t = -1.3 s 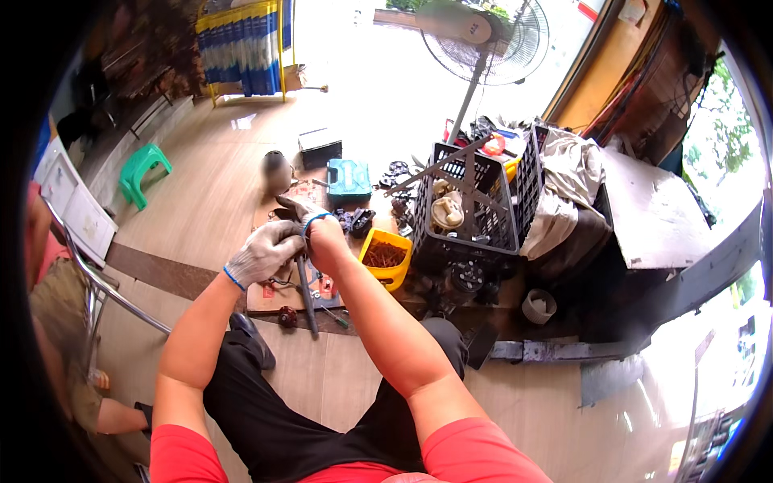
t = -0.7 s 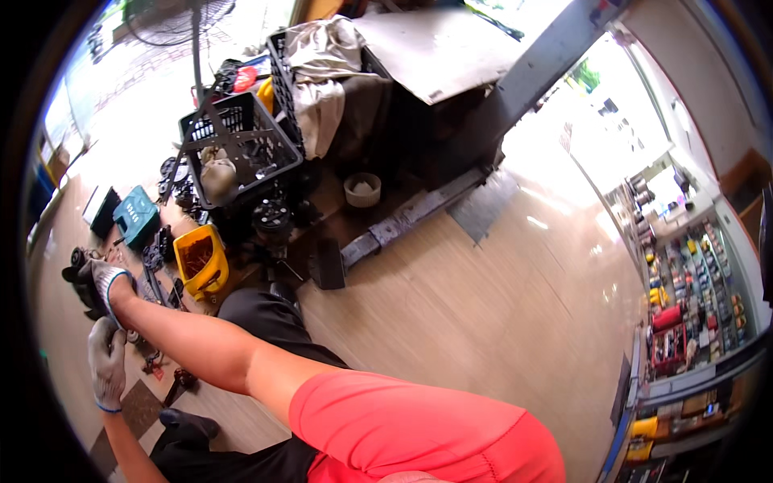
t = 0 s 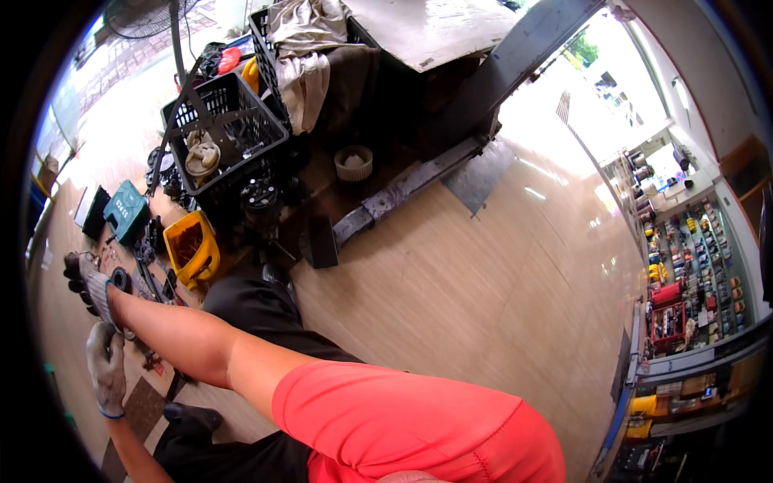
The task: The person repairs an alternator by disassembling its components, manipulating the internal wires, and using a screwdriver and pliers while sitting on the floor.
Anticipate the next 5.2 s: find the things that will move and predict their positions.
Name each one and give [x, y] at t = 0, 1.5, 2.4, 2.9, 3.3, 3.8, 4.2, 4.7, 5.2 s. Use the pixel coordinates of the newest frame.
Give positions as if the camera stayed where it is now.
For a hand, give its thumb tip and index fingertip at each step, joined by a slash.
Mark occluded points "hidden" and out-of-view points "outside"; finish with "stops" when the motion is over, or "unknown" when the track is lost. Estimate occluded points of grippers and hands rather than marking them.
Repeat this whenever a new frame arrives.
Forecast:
left hand: [115, 335]/[114, 339] [106, 309]/[103, 289] [128, 317]/[133, 323] [116, 300]/[125, 310] [103, 292]/[118, 304] [125, 290]/[134, 306] [111, 292]/[111, 278] [111, 263]/[123, 253] [125, 285]/[134, 286]
right hand: [72, 258]/[68, 281] [106, 201]/[80, 196] [115, 186]/[93, 193] [85, 254]/[70, 226] [70, 254]/[78, 236] [88, 224]/[96, 229] [108, 190]/[62, 201] [114, 173]/[71, 157] [121, 162]/[95, 160]

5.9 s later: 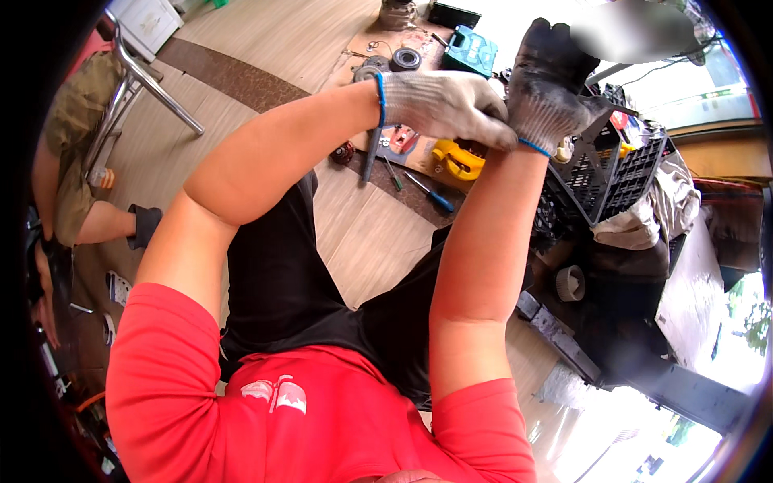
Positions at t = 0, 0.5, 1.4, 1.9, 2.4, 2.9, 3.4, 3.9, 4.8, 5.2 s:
motor rotor with red copper windings: [343, 153] [343, 153] [348, 130] [351, 115] [404, 21] [393, 23] [392, 28] outside outside outside
thin copper wire strand: hidden hidden hidden hidden hidden hidden [442, 47] [373, 52] [374, 33] [390, 164]
left hand: [522, 138]/[500, 128] [498, 120]/[475, 115] [353, 8]/outside [371, 23]/[360, 1] [384, 4]/[406, 3] outside outside/[392, 4] outside outside outside
right hand: [602, 101]/[596, 64] [589, 77]/[560, 31] [341, 159]/[341, 139] [350, 110]/[360, 114] [432, 13]/[436, 11] [401, 72]/[394, 72] [467, 62]/[469, 64] [400, 111]/[408, 94] [435, 98]/[426, 89] [591, 308]/[596, 293]

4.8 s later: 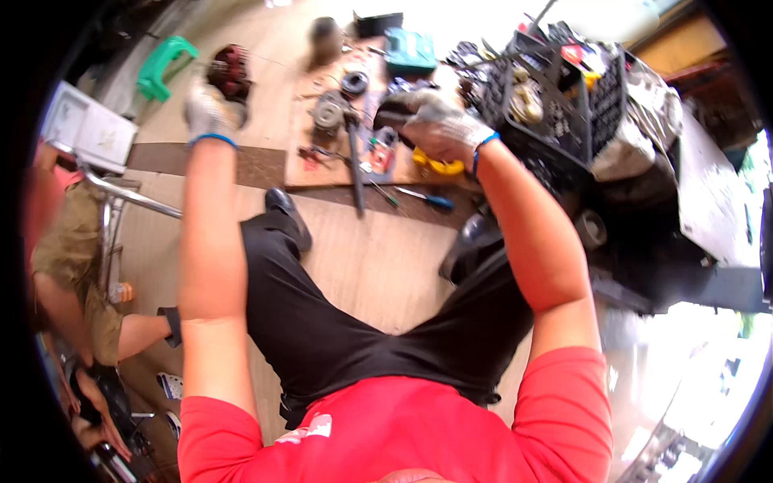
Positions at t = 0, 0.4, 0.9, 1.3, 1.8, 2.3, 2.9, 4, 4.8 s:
motor rotor with red copper windings: [230, 75] [219, 72] [320, 56] [384, 109] [369, 109] [332, 120] [344, 126] [308, 95] [293, 79]
thin copper wire strand: [308, 85] [377, 191] [418, 255] [434, 280] [493, 290] hidden hidden hidden hidden
left hand: [200, 65]/[221, 50] [208, 63]/[217, 52] [314, 40]/[336, 34] [367, 69]/[391, 64] [352, 60]/[379, 68] [327, 70]/[358, 83] [348, 83]/[363, 91] [294, 64]/[294, 72] [262, 50]/[285, 49]
right hand: [388, 120]/[377, 114] [610, 252]/[609, 236] [611, 445]/[612, 445] [553, 465]/[564, 456] [449, 156]/[462, 99] [378, 139]/[370, 126] [390, 131]/[390, 133] [452, 142]/[458, 137] [411, 128]/[402, 111]

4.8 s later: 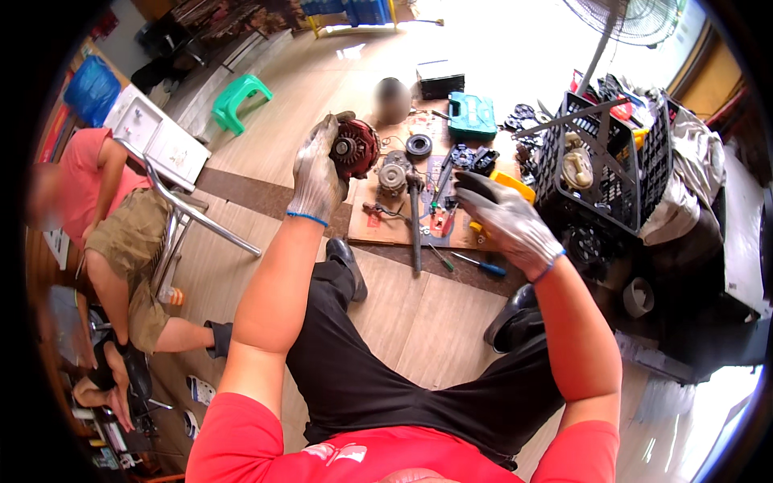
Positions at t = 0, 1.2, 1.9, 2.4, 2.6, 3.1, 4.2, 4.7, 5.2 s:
motor rotor with red copper windings: [353, 149] hidden [413, 152] [421, 193] [410, 197] [384, 206] [342, 168] [378, 180] [364, 173]
thin copper wire strand: hidden hidden [459, 392] [515, 378] [512, 389] hidden hidden [515, 396] hidden
right hand: [452, 204]/[447, 186] [620, 438]/[626, 430] outside [662, 420]/[662, 411] [588, 242]/[576, 221] [406, 227]/[403, 235] [408, 282]/[419, 253] [396, 196]/[387, 193] [402, 214]/[396, 217]

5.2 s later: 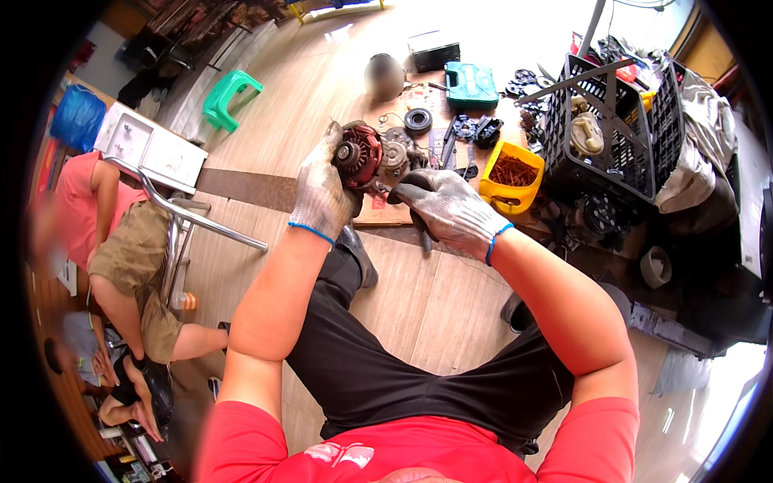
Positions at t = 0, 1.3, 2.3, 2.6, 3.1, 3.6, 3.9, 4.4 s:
motor rotor with red copper windings: [358, 156] [382, 167] [361, 157] [378, 176] [334, 128] [392, 117] [423, 133] [430, 154]
left hand: [329, 122]/[356, 125] [364, 118]/[396, 127] [341, 117]/[373, 127] [367, 128]/[380, 138] [299, 109]/[313, 112] [372, 99]/[393, 96] [410, 105]/[429, 100] [427, 122]/[442, 123]
right hand: [402, 197]/[397, 200] [407, 202]/[400, 203] [458, 204]/[454, 204] [503, 144]/[509, 149] [484, 282]/[476, 272] [639, 442]/[641, 441] outside [629, 476]/[642, 471]

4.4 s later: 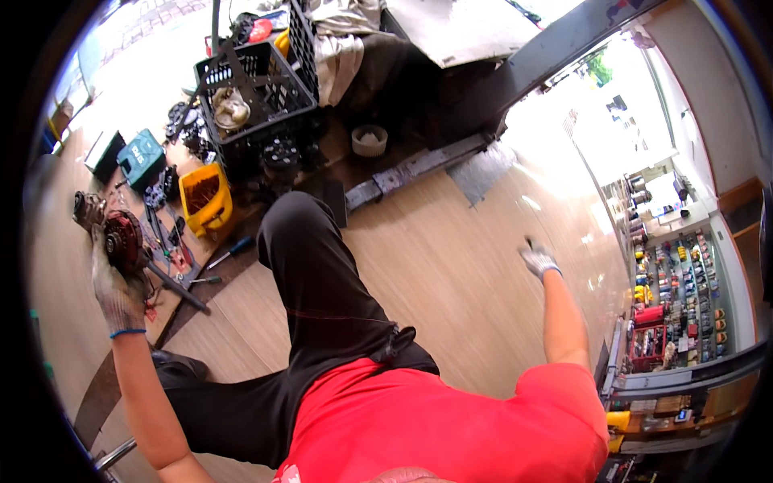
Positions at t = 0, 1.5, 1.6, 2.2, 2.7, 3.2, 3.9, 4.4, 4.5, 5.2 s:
motor rotor with red copper windings: [122, 240] [116, 254] [121, 253] [122, 248] [125, 245] [125, 259] [112, 260] [113, 271] [102, 274] [101, 259]
thin copper wire strand: [338, 318] [264, 257] [315, 256] [302, 270] [290, 283] [136, 233] hidden hidden hidden hidden
left hand: [105, 222]/[116, 213] [94, 255]/[103, 244] [98, 257]/[107, 246] [96, 248]/[106, 237] [102, 241]/[113, 230] [103, 241]/[114, 233] [91, 255]/[104, 244] [90, 262]/[102, 265] [79, 273]/[91, 273] [78, 253]/[87, 243]
right hand: [528, 259]/[534, 246] [324, 278]/[311, 274] [362, 271]/[355, 267] [486, 248]/[488, 241] [197, 158]/[181, 152] [140, 235]/[144, 239] [175, 252]/[178, 252] [161, 184]/[170, 179] [161, 211]/[165, 203] [145, 213]/[137, 217]

